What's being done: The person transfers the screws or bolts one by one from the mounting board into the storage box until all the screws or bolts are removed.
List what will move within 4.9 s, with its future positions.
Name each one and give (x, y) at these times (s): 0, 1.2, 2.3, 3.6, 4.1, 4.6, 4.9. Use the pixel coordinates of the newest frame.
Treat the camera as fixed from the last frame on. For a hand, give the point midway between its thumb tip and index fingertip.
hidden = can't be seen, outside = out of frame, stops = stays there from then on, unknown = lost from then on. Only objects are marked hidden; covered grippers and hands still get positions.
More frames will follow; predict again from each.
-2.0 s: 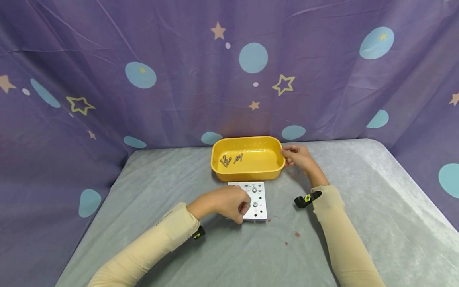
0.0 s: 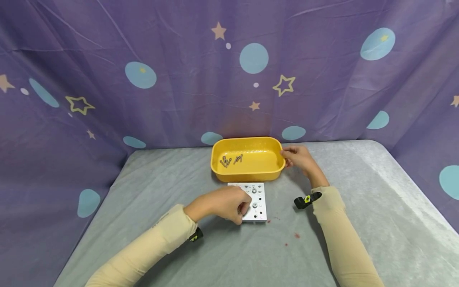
small silver screw: hidden (243, 214) (244, 213) (246, 194) (245, 176) (247, 161) (246, 156)
left hand: (234, 216) (234, 215) (235, 213) (239, 191) (240, 174) (242, 158) (241, 152)

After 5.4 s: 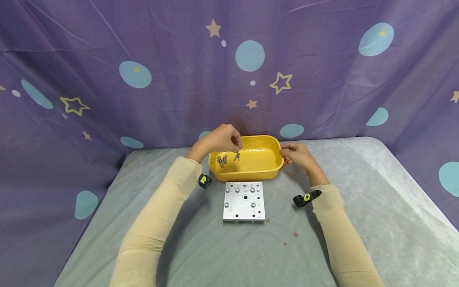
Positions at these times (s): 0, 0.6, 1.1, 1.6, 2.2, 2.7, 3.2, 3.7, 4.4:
small silver screw: (239, 154) (234, 157) (234, 161) (233, 161) (233, 161) (232, 160) (232, 161) hidden hidden
left hand: (234, 151) (229, 152) (228, 155) stops

